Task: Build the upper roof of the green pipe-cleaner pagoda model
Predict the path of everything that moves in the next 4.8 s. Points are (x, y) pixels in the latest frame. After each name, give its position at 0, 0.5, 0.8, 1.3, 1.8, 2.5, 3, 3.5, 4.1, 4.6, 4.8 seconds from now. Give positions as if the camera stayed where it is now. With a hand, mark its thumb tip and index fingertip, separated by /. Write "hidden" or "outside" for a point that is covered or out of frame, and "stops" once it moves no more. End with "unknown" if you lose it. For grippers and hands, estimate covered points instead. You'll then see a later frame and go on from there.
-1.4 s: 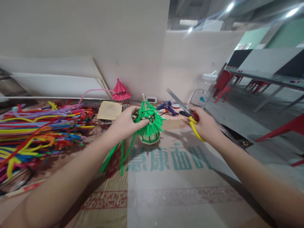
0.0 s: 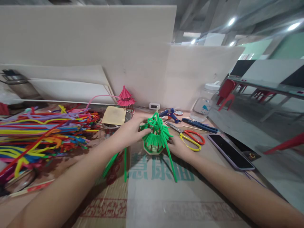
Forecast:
green pipe-cleaner pagoda: (155, 135) (156, 135) (156, 134) (154, 135) (152, 136) (152, 135) (152, 134) (153, 134) (156, 134) (155, 128) (152, 122)
red and yellow handled scissors: (187, 136) (187, 136) (187, 136) (187, 136) (187, 136) (187, 136) (187, 136) (186, 137) (187, 135) (203, 135) (215, 135)
green pipe cleaner: (167, 149) (169, 149) (169, 146) (167, 149) (163, 150) (162, 150) (163, 148) (163, 149) (164, 151) (161, 142) (159, 136)
left hand: (152, 128)/(153, 118) (161, 112)/(158, 110) (159, 109)/(156, 111) (158, 116)/(158, 113) (159, 116)/(158, 115) (155, 108)/(159, 106) (155, 109)/(157, 101) (139, 140)/(142, 122) (154, 148)/(156, 139) (150, 137)/(152, 125) (149, 133)/(148, 122)
right hand: (162, 143)/(155, 139) (162, 144)/(157, 137) (176, 131)/(175, 132) (159, 129)/(161, 137) (159, 131)/(158, 136) (158, 132)/(157, 137) (159, 128)/(160, 135) (190, 139)/(185, 131) (186, 138)/(187, 128) unknown

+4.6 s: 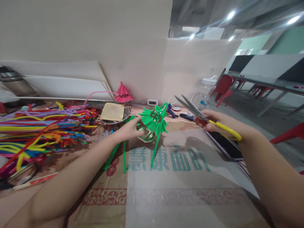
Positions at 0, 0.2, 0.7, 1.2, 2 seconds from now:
green pipe-cleaner pagoda: (152, 123) (149, 117) (153, 120) (155, 121) (156, 123)
red and yellow handled scissors: (198, 128) (209, 127) (200, 131) (198, 132) (196, 132)

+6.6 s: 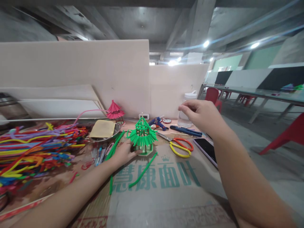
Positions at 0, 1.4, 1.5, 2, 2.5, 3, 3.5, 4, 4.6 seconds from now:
green pipe cleaner: (144, 171) (161, 146) (162, 144) (160, 144) (160, 150) (161, 156) (157, 177) (155, 185) (121, 114)
right hand: (181, 108)/(179, 112) (130, 199)/(142, 200) (138, 182)/(150, 188) (151, 154)/(156, 165) (157, 145)/(158, 151) (161, 142)/(162, 148) (152, 153)/(156, 159) (149, 159)/(154, 166) (156, 155)/(156, 144)

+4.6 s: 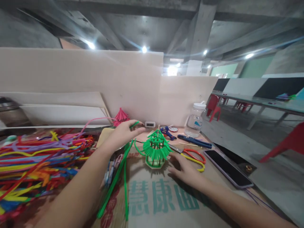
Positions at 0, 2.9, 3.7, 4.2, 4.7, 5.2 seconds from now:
green pipe-cleaner pagoda: (156, 149) (155, 157) (144, 155) stops
blue hot glue gun: (167, 132) (168, 131) (182, 124) (183, 125) stops
green pipe cleaner: (134, 125) (148, 134) (138, 131) (136, 125) (155, 135) (143, 119)
small white paper sheet: hidden hidden (161, 143) (161, 143) (164, 143) (155, 136)
left hand: (146, 129)/(144, 127) (158, 134)/(160, 135) (149, 132)/(146, 136) (145, 128)/(143, 128) (159, 132)/(158, 130) (149, 122)/(147, 123)
right hand: (170, 168)/(168, 156) (165, 135)/(167, 135) (176, 131)/(174, 126) (189, 128)/(180, 132) stops

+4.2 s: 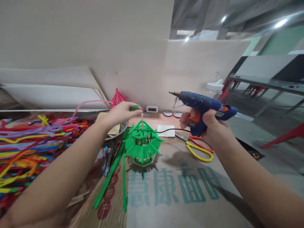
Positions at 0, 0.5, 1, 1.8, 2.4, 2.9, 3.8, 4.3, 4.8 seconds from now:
blue hot glue gun: (203, 107) (203, 108) (203, 108) (179, 139) (182, 137) (182, 137) (183, 137) (182, 137) hidden
green pipe cleaner: (134, 108) (157, 120) (143, 102) (130, 116) (129, 113) stops
small white paper sheet: (166, 131) (167, 130) (157, 122) stops
left hand: (144, 113)/(142, 113) (162, 117)/(160, 115) (150, 106)/(148, 106) (143, 115)/(149, 112) (146, 116)/(148, 115) stops
right hand: (210, 112)/(192, 118) (209, 111)/(191, 119) (208, 113)/(190, 120) (164, 155)/(168, 142) (169, 152)/(173, 140) (166, 151)/(171, 139) (166, 150)/(170, 137) (166, 150)/(173, 139) unknown

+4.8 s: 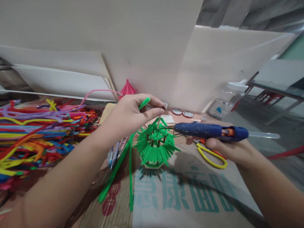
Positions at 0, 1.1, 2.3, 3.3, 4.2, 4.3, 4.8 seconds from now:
blue hot glue gun: hidden (205, 138) (205, 139) (203, 142) (212, 138) (216, 126) (175, 110)
green pipe cleaner: (144, 103) (145, 104) (144, 105) (145, 106) (144, 105) (141, 102) (103, 101)
left hand: (163, 110)/(163, 110) (166, 111)/(165, 111) (163, 110)/(162, 112) (164, 111)/(163, 112) (162, 109)/(161, 110) (160, 103)/(158, 104) (113, 55)/(111, 75)

